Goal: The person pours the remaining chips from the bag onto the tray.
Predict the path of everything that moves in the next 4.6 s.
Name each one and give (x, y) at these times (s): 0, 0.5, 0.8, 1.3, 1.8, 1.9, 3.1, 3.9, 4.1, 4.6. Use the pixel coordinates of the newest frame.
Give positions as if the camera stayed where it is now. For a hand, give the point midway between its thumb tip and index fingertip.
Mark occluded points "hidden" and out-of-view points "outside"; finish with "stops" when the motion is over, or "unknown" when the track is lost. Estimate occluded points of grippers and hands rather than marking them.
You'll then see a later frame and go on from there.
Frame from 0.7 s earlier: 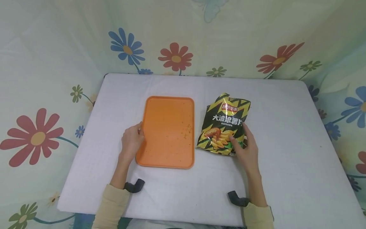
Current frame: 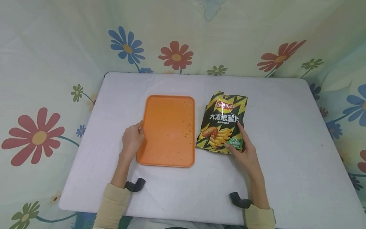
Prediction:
yellow and black chip bag: (222, 124) (221, 123) (222, 119) (204, 111) (189, 111) (188, 111) (181, 116) stops
right hand: (239, 134) (238, 134) (237, 133) (224, 130) (212, 126) (211, 126) (203, 127) stops

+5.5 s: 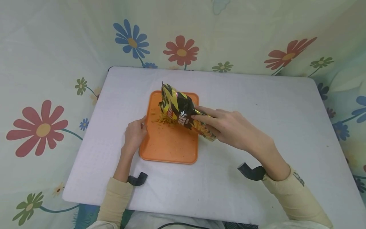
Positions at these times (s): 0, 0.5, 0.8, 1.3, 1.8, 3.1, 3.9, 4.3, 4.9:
yellow and black chip bag: (185, 113) (188, 113) (189, 114) (190, 115) (189, 107) (193, 113) (196, 118) (193, 113) (193, 115)

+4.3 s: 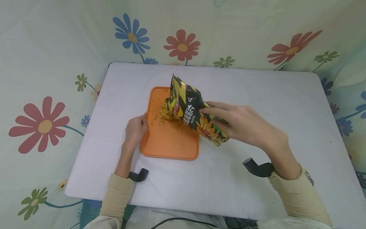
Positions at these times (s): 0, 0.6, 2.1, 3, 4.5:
yellow and black chip bag: (194, 110) (194, 112) (243, 101) (261, 101) (246, 98)
right hand: (216, 120) (217, 121) (260, 111) (278, 110) (252, 113)

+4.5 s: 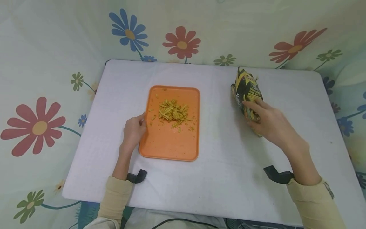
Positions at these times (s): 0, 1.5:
yellow and black chip bag: (247, 98) (237, 105)
right hand: (253, 114) (228, 122)

